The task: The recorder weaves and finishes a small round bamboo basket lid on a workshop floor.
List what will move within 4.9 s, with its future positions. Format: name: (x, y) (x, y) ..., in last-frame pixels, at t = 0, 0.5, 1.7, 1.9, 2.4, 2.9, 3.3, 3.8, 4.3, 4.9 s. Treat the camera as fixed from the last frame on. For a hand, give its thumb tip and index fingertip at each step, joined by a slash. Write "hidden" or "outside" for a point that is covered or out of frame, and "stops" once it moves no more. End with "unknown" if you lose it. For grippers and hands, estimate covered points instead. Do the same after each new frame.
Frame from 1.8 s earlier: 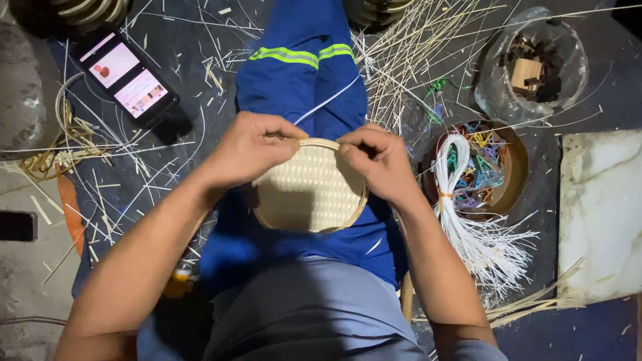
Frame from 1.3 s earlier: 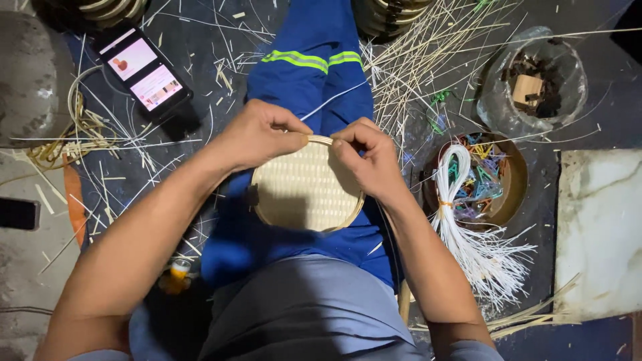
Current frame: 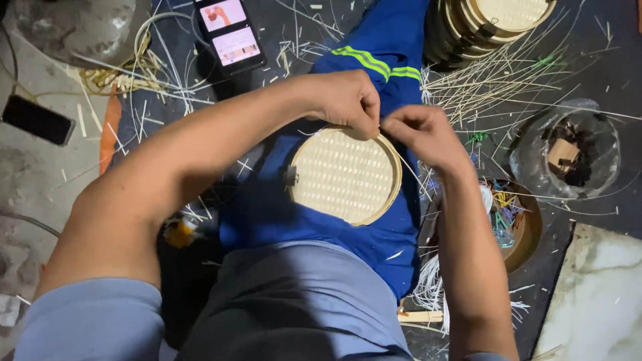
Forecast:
small round woven bamboo lid: (345, 175) (354, 145) (429, 118) (429, 121) (404, 167) (390, 212) (380, 208) (377, 195) (377, 193) (426, 150)
long white binding strip: (313, 132) outside (360, 196) (357, 184) (299, 164) (548, 271) (625, 268) (609, 242) (593, 252) outside
small wooden-handled awl: hidden hidden (555, 268) (528, 279) (513, 231) (488, 150) (451, 135) (426, 130) (427, 125) hidden
left hand: (368, 137)/(368, 132) (369, 96)/(371, 77) (394, 24)/(399, 15) (403, 17)/(406, 17) (415, 70)/(414, 72) (412, 180)/(419, 172) (404, 164)/(403, 162) (401, 154)/(394, 156) (400, 145)/(395, 142) (453, 99)/(460, 91)
right hand: (388, 126)/(385, 128) outside (574, 293)/(582, 284) (540, 287)/(536, 283) (534, 332)/(510, 323) (492, 150)/(490, 143) (467, 123)/(465, 130) (446, 111)/(444, 121) (425, 121)/(423, 126) (451, 121)/(466, 126)

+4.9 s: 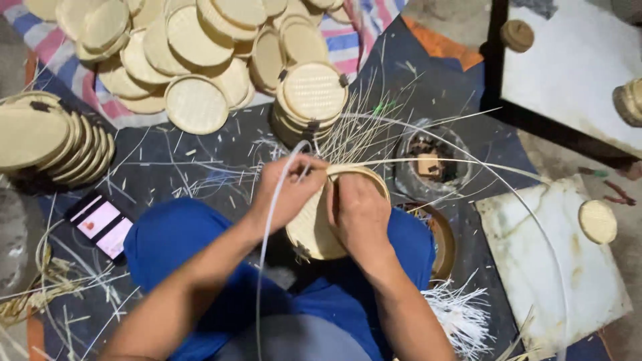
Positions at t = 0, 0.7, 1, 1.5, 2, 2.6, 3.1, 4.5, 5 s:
small round woven bamboo lid: (326, 213) (281, 140) (277, 152) (368, 214) (364, 215) (363, 215) (348, 214) (305, 182) (351, 261)
long white binding strip: (502, 180) (457, 203) (385, 210) (449, 245) (434, 240) (419, 247) (372, 257) (403, 247) (448, 250)
small wooden-handled awl: hidden hidden hidden (399, 200) (390, 196) (380, 200) hidden hidden hidden
left hand: (322, 173)/(325, 165) (238, 101)/(239, 96) (241, 108)/(241, 104) (359, 221)/(365, 203) (358, 221)/(365, 202) (361, 221)/(367, 205) (345, 197)/(348, 184) (279, 138)/(278, 136) (364, 238)/(365, 189)

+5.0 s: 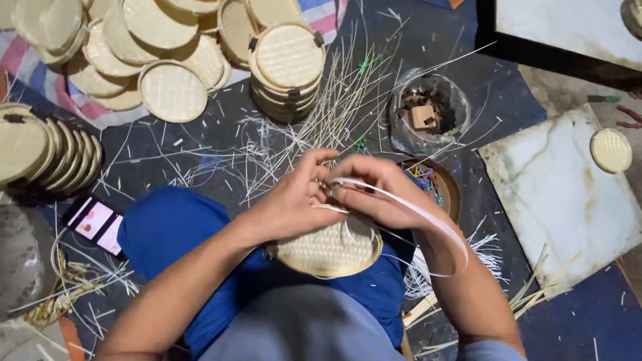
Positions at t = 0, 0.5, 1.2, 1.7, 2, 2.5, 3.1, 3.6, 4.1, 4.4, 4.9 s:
small round woven bamboo lid: (327, 239) (312, 229) (308, 249) (310, 247) (311, 248) (311, 244) (322, 247) (310, 243) (314, 245) (317, 249) (333, 253)
long white binding strip: (426, 216) (394, 156) (319, 188) (343, 196) (342, 198) (332, 200) (312, 223) (303, 217) (377, 198) (394, 195) (366, 128)
left hand: (340, 214)/(336, 162) (312, 196)/(318, 187) (314, 195)/(313, 189) (314, 203)/(317, 200) (316, 201)/(317, 199) (314, 198)/(317, 193) (311, 213)/(324, 194) (311, 203)/(319, 192) (318, 204)/(321, 192) (319, 205)/(320, 196) (341, 218)/(320, 170)
right hand: (339, 193)/(331, 183) (505, 172)/(493, 155) (336, 227)/(340, 218) (359, 217)/(349, 209) (332, 207)/(331, 202) (334, 219)/(327, 199) (327, 182)/(338, 191) (311, 270)/(309, 256) (355, 204)/(349, 196) (333, 210)/(325, 195) (344, 202)/(341, 208)

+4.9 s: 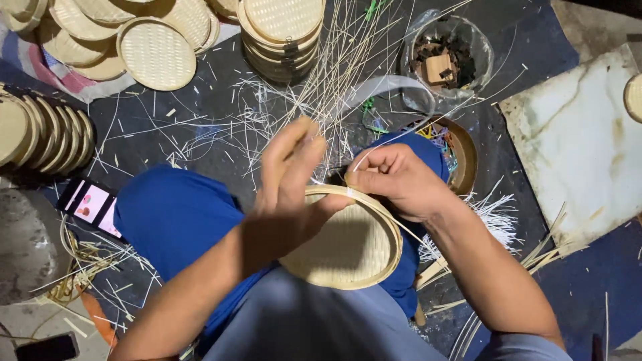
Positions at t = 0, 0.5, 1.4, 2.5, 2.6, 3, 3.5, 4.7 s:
small round woven bamboo lid: (341, 237) (340, 239) (330, 234) (330, 216) (328, 216) (321, 216) (321, 218) (301, 172)
long white binding strip: (381, 90) (362, 153) (343, 175) (296, 168) (297, 168) (296, 166) (298, 166) (243, 248)
left hand: (351, 200)/(327, 146) (343, 199)/(349, 192) (322, 192)/(327, 185) (316, 174)/(323, 169) (318, 174)/(322, 171) (318, 176)/(323, 173) (321, 178)/(324, 175) (275, 128)/(274, 111)
right hand: (353, 178)/(349, 184) (359, 188)/(353, 193) (352, 178)/(354, 185) (371, 184)/(362, 169) (370, 187)/(359, 172) (341, 180)/(340, 170) (341, 177)/(339, 175) (544, 57)/(544, 51)

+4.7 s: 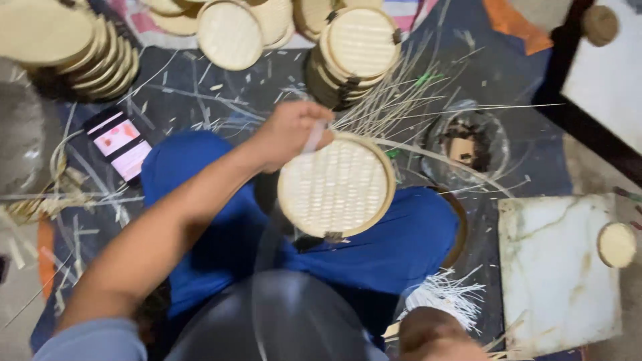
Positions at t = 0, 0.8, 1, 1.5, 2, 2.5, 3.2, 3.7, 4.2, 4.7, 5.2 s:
small round woven bamboo lid: (336, 186) (354, 167) (375, 184) (406, 208) (404, 211) (395, 205) (401, 189) (362, 161) (342, 144) (399, 201) (397, 204)
long white binding strip: (271, 236) (228, 183) (228, 207) (430, 263) (417, 260) (400, 251) (387, 239) (416, 222) (383, 232) (458, 271) (434, 281)
small wooden-handled awl: hidden (524, 237) (509, 243) (429, 203) (423, 204) hidden hidden hidden hidden (431, 188) hidden
left hand: (330, 139)/(332, 124) (337, 129)/(339, 124) (360, 166)/(364, 153) (393, 211)/(399, 199) (395, 213)/(400, 204) (390, 204)/(398, 190) (389, 174)/(397, 162) (341, 118)/(344, 106) (328, 114)/(331, 98) (390, 204)/(401, 184) (391, 206)/(399, 191)
right hand: (594, 158)/(597, 153) (533, 242)/(529, 236) (529, 242)/(520, 238) (461, 208)/(464, 196) (451, 201)/(456, 191) (409, 202)/(420, 192) (391, 189)/(403, 185) (474, 309)/(470, 291) unknown

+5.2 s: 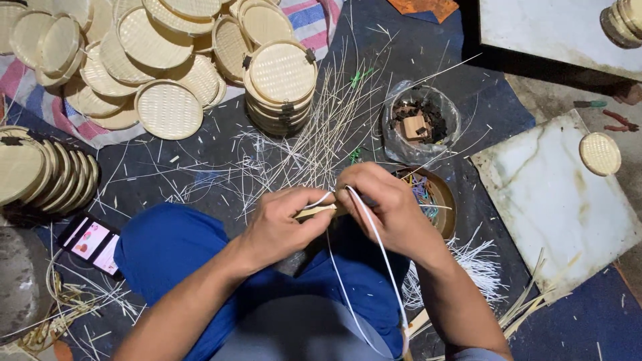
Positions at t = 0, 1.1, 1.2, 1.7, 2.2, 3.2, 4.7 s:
small round woven bamboo lid: (331, 210) (307, 190) (304, 190) (304, 192) (311, 192) (234, 159) (301, 242)
long white binding strip: (389, 266) (301, 252) (310, 250) (315, 248) (306, 258) (333, 230) (364, 181)
left hand: (330, 213)/(331, 197) (290, 170)/(291, 158) (292, 172)/(292, 160) (290, 177)/(289, 165) (285, 178)/(284, 166) (191, 129)/(187, 124) (299, 195)/(297, 190)
right hand: (347, 190)/(345, 185) (309, 182)/(315, 175) (309, 180)/(316, 175) (304, 182)/(309, 169) (304, 195)/(297, 192) unknown

